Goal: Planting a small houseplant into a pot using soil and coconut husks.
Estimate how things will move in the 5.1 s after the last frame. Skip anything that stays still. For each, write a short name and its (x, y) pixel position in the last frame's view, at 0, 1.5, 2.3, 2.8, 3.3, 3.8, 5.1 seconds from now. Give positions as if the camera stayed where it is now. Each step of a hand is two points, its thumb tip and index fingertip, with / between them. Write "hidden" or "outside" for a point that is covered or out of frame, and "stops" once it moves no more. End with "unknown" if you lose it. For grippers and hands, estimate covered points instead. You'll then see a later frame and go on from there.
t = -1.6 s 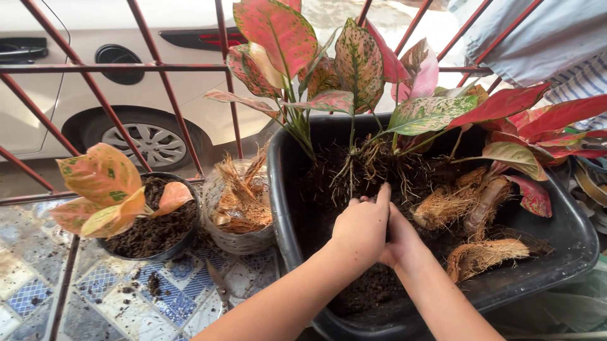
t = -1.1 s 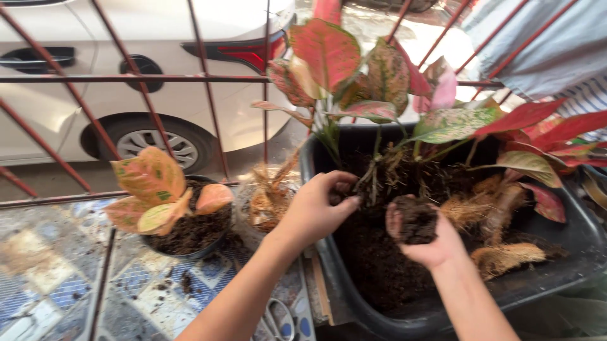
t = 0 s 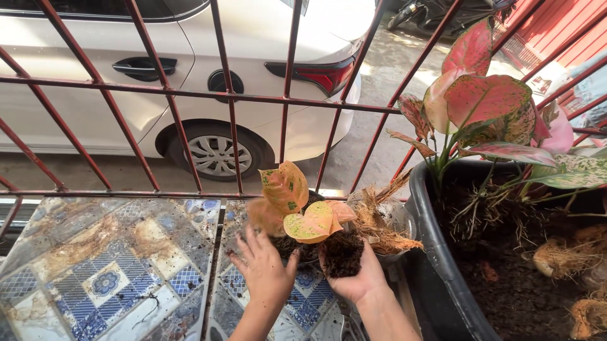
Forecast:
left hand: (296, 253)/(263, 232) (315, 244)/(284, 207) (282, 215)/(285, 195) (289, 226)/(299, 206) (285, 244)/(283, 224) (296, 255)/(286, 238) (274, 222)/(273, 208)
right hand: (352, 234)/(335, 229) (312, 206)/(309, 199) (322, 199)/(318, 193) (315, 220)/(309, 207) (312, 235)/(310, 220) (307, 253)/(304, 237) (329, 223)/(327, 218)

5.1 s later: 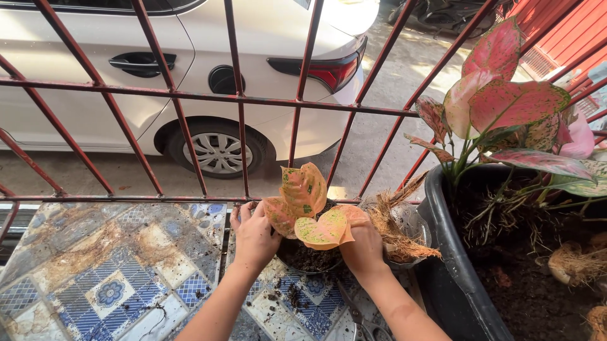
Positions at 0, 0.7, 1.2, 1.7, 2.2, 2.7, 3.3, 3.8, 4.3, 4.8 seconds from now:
left hand: (283, 226)/(283, 211) (286, 232)/(282, 216) (307, 240)/(302, 212) (305, 238)/(300, 210) (297, 241)/(290, 216) (282, 229)/(238, 187) (307, 256)/(287, 236) (298, 246)/(288, 239) (300, 250)/(284, 228) (290, 239)/(285, 216)
right hand: (339, 226)/(337, 222) (328, 228)/(329, 219) (321, 239)/(325, 224) (330, 233)/(331, 218) (341, 230)/(343, 216) (344, 226)/(350, 212) (328, 260)/(336, 250) (330, 245)/(338, 241) (329, 244)/(338, 234) (329, 241)/(331, 233)

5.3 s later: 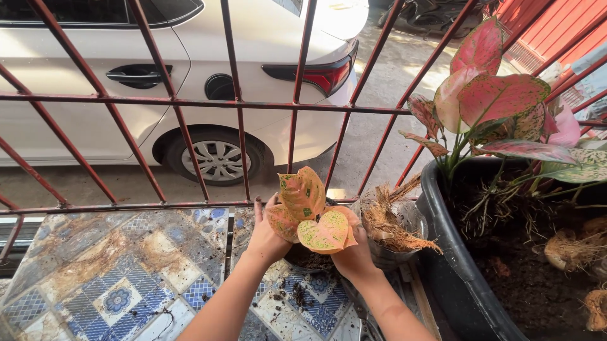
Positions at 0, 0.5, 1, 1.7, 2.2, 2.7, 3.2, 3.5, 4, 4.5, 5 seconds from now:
small black pot with orange-leaved plant: (311, 227) (311, 227) (311, 227) (311, 227) (313, 228) (276, 235) (49, 279) outside outside outside outside
left hand: (300, 229)/(300, 206) (306, 231)/(307, 209) (284, 240)/(265, 211) (288, 252)/(267, 235) (283, 244)/(268, 236) (244, 259)/(231, 248) (31, 319)/(13, 310) outside outside outside outside
right hand: (322, 231)/(323, 216) (323, 236)/(325, 220) (334, 241)/(341, 235) (335, 258)/(337, 249) (349, 252)/(348, 247) (312, 230)/(308, 221) (120, 250)/(119, 244) (42, 247)/(45, 244) (17, 236)/(27, 220) outside outside

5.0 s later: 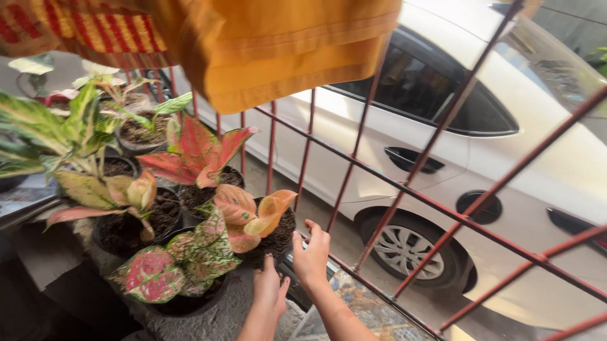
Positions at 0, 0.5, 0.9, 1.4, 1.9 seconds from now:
left hand: (269, 256)/(268, 265) (414, 258)/(405, 259) outside outside unknown
right hand: (298, 233)/(310, 220) (464, 279)/(455, 272) outside unknown

